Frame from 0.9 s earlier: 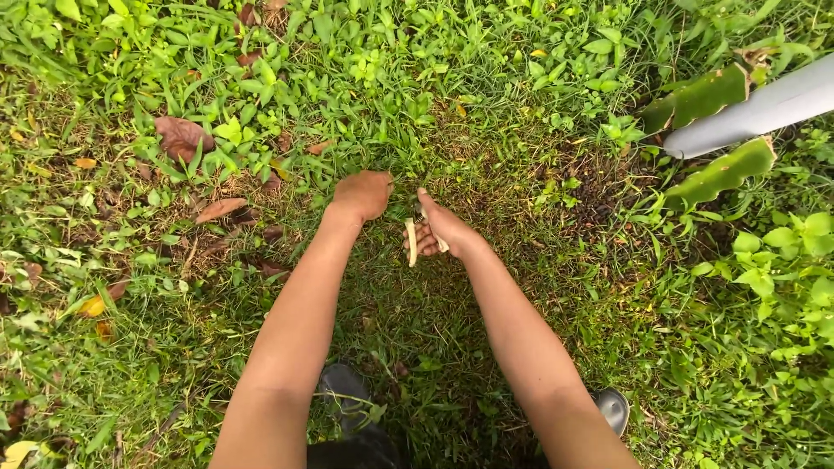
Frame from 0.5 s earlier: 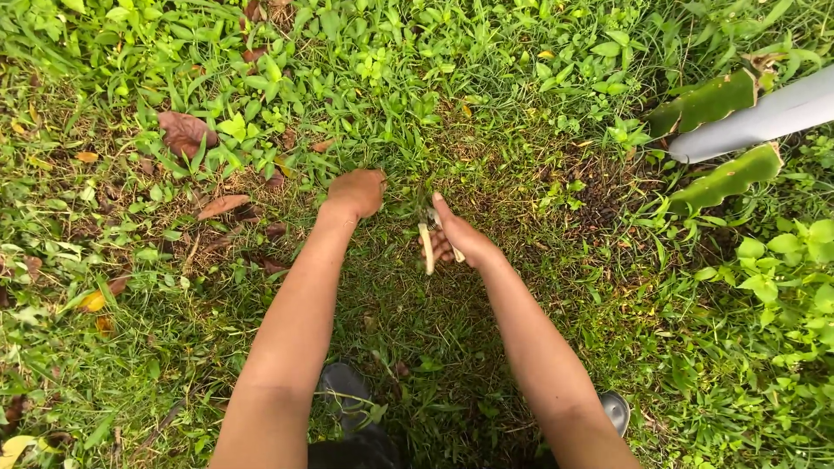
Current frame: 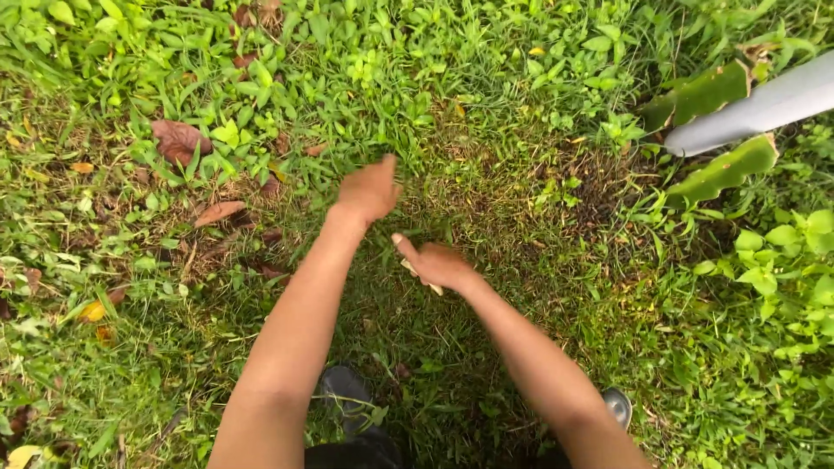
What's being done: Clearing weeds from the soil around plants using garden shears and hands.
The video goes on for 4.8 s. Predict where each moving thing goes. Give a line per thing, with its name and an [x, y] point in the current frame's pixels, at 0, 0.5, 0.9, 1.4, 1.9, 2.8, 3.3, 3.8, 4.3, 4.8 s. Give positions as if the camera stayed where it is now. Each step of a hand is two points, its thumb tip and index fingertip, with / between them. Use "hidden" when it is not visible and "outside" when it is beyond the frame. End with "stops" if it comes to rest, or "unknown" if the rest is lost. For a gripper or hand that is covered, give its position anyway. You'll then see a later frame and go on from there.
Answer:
garden shears with cream handles: [414, 266] [463, 222] [456, 218] [435, 203] [423, 186] [437, 232] [431, 265] [443, 243] [424, 217] [415, 206]
handful of green weeds and grass: hidden hidden hidden hidden hidden [377, 169] [368, 157] [403, 190] [389, 187] [388, 190]
left hand: [396, 190]/[390, 177] [381, 176]/[395, 158] [387, 174]/[392, 166] [387, 178]/[399, 160] [378, 180]/[389, 165] [370, 177]/[368, 167] [379, 170]/[369, 151] [388, 199]/[384, 203] [376, 197]/[382, 185] [376, 198]/[381, 186]
right hand: [403, 235]/[420, 277] [471, 188]/[452, 233] [462, 186]/[441, 226] [436, 166]/[434, 211] [421, 150]/[418, 194] [433, 190]/[428, 240] [417, 237]/[447, 276] [439, 205]/[440, 254] [424, 183]/[423, 228] [417, 173]/[412, 213]

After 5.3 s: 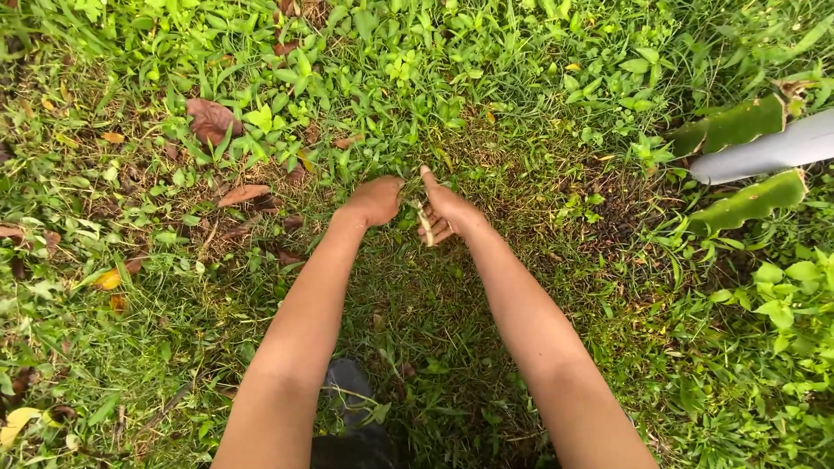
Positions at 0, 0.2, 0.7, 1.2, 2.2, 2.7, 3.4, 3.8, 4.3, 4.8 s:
garden shears with cream handles: [425, 215] [438, 218] [428, 209] [425, 228] [477, 245] [456, 248] [433, 254] [421, 236] [425, 216] [406, 211]
handful of green weeds and grass: [408, 193] [407, 193] [403, 193] [401, 196] [340, 162] hidden hidden hidden hidden hidden
left hand: [393, 198]/[401, 180] [394, 199]/[400, 181] [396, 199]/[398, 183] [395, 202]/[397, 189] [349, 174]/[343, 167] [392, 216]/[390, 215] [394, 206]/[391, 189] [395, 202]/[389, 189] [388, 198]/[383, 182] [369, 189]/[361, 170]
right hand: [427, 167]/[421, 220] [446, 187]/[439, 231] [429, 178]/[432, 220] [427, 181]/[418, 229] [468, 214]/[481, 259] [463, 216]/[459, 262] [439, 216]/[434, 260] [425, 201]/[422, 243] [431, 181]/[424, 220] [412, 174]/[403, 201]

